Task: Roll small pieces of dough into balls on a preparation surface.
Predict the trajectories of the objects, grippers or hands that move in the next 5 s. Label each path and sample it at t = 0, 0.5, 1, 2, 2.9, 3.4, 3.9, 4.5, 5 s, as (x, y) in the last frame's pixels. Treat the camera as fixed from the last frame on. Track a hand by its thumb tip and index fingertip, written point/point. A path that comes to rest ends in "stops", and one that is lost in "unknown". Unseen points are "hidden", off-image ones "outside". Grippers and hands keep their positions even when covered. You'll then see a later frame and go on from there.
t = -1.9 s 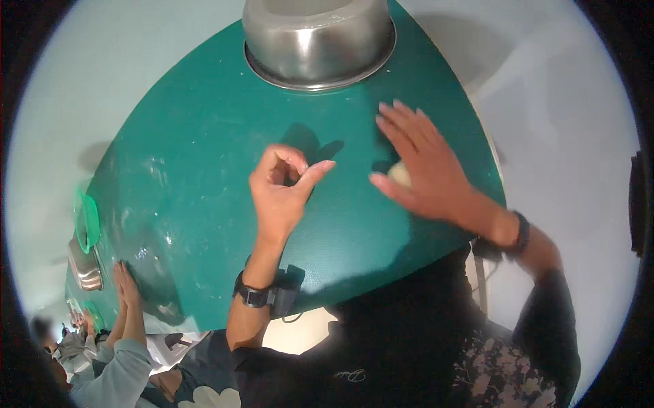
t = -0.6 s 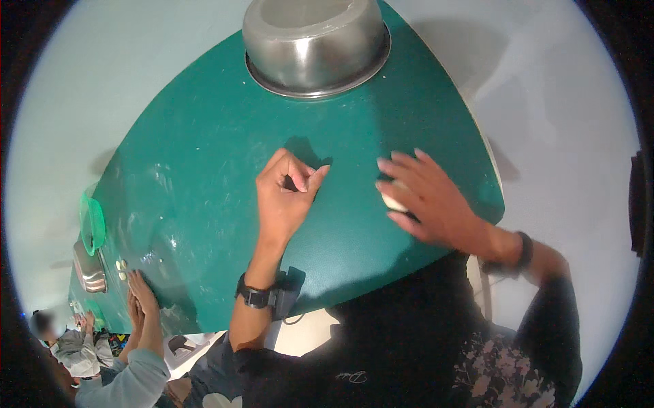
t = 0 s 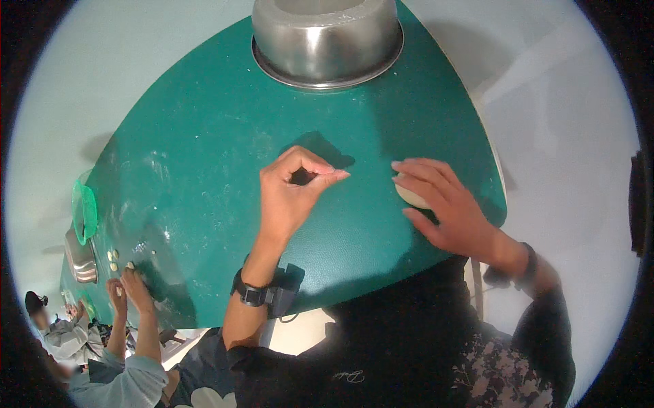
small pale dough ball: (416, 192) (392, 170) (415, 203) (430, 174) (415, 135) (429, 182) (432, 183) (428, 174) (424, 162)
left hand: (339, 173)/(325, 173) (327, 157)/(325, 151) (328, 162)/(323, 161) (318, 150)/(320, 147) (322, 151)/(323, 149) stops
right hand: (411, 211)/(400, 182) (356, 167)/(360, 118) (377, 259)/(370, 202) (423, 204)/(433, 153) (391, 133)/(393, 99) (420, 179)/(423, 170) (422, 176)/(425, 173) (411, 161)/(415, 154) (405, 133)/(406, 125)

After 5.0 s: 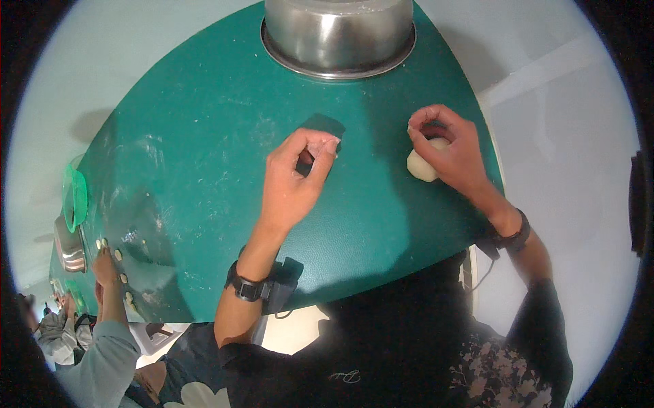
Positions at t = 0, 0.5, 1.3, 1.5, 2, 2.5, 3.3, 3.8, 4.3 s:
small pale dough ball: (428, 160) (435, 171) (426, 157) (429, 149) (465, 197) (467, 200) (451, 189) (452, 192) (425, 139)
right hand: (411, 130)/(412, 122) (430, 154)/(428, 149) (400, 134)/(406, 88) (410, 110)/(418, 72) (442, 201)/(448, 184) (447, 200)/(458, 168) (429, 200)/(438, 158) (460, 198)/(460, 173) (395, 112)/(411, 67)

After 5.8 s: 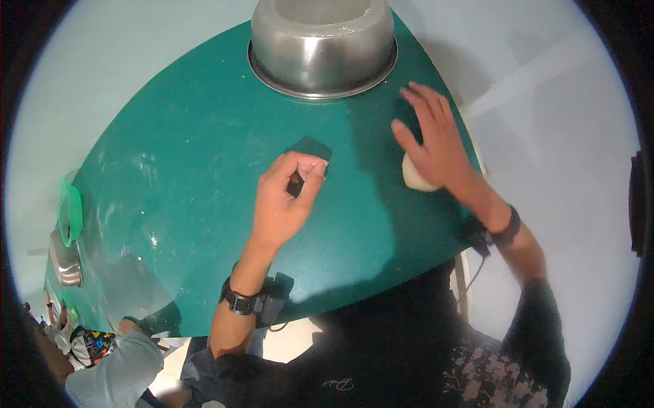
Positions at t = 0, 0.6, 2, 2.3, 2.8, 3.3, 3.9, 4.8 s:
small pale dough ball: (421, 170) (424, 239) (422, 231) (417, 233) (405, 216) (398, 220) (313, 240) (314, 238)
left hand: (321, 169)/(320, 167) (317, 167)/(317, 166) (318, 170)/(317, 169) (321, 169)/(321, 167) (318, 168)/(317, 168) (400, 239)/(403, 193) (333, 255)/(337, 231) (329, 243)/(326, 212)
right hand: (394, 132)/(403, 97) (400, 277)/(390, 241) (407, 240)/(403, 200) (390, 244)/(393, 195) (392, 224)/(388, 187) (397, 116)/(383, 109) (350, 104)/(343, 106) (349, 105)/(347, 101)

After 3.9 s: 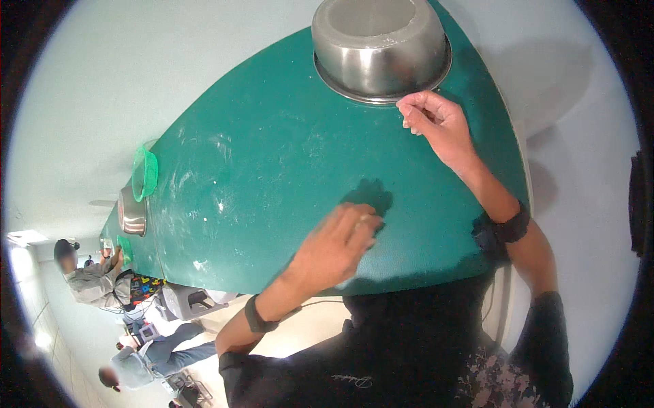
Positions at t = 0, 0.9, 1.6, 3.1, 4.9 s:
small pale dough ball: (358, 226) (359, 224) (325, 202) hidden (346, 201)
left hand: (374, 244)/(381, 222) (373, 232)/(373, 203) (345, 180)/(335, 156) (369, 202)/(357, 171) (362, 182)/(351, 146)
right hand: (405, 105)/(400, 106) (405, 106)/(405, 102) (403, 109)/(402, 105) (396, 117)/(396, 118) (397, 121)/(402, 131)

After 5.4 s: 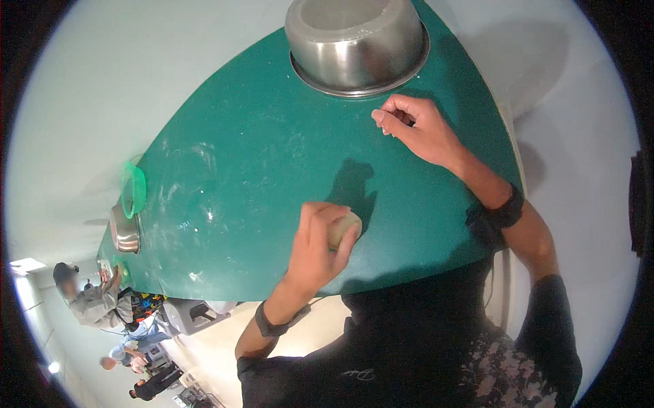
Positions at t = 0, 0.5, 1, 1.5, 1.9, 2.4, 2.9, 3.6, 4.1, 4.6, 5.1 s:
small pale dough ball: (343, 230) (347, 222) (349, 241) (315, 256) (315, 238) (319, 236) (333, 246) (339, 234) (352, 249) (342, 254) (333, 258)
left hand: (354, 231)/(343, 207) (386, 165)/(367, 124) (371, 248)/(368, 217) (328, 261)/(324, 231) (343, 223)/(309, 180) (341, 226)/(320, 191) (354, 237)/(347, 219) (363, 223)/(340, 183) (372, 238)/(356, 226) (367, 215)/(348, 182) (349, 258)/(336, 234)

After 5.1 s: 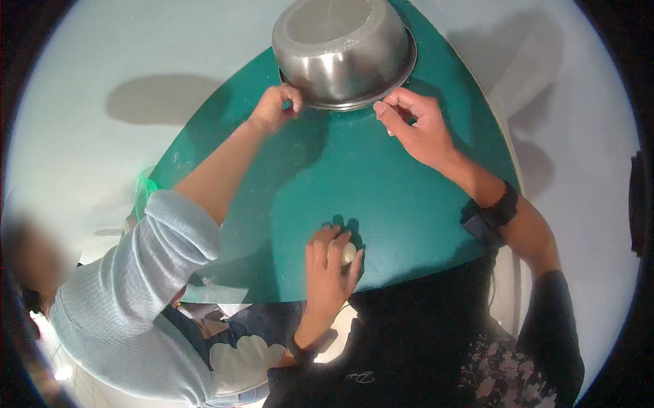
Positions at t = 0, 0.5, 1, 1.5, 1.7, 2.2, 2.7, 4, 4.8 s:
small pale dough ball: (342, 253) (329, 241) (324, 213) (333, 250) (330, 245) (328, 212) (342, 247) (318, 227) (331, 230)
left hand: (359, 253)/(345, 230) (333, 248)/(328, 219) (344, 197)/(320, 166) (350, 244)/(331, 235) (343, 240)/(333, 225) (336, 189)/(305, 162) (361, 248)/(350, 232) (335, 227)/(323, 213) (347, 233)/(334, 212)
right hand: (374, 107)/(383, 118) (375, 108)/(385, 119) (376, 109)/(388, 122) (377, 108)/(390, 123) (374, 104)/(385, 120) (375, 107)/(385, 121) (373, 108)/(384, 122) (368, 93)/(363, 98) (400, 62)/(401, 81)

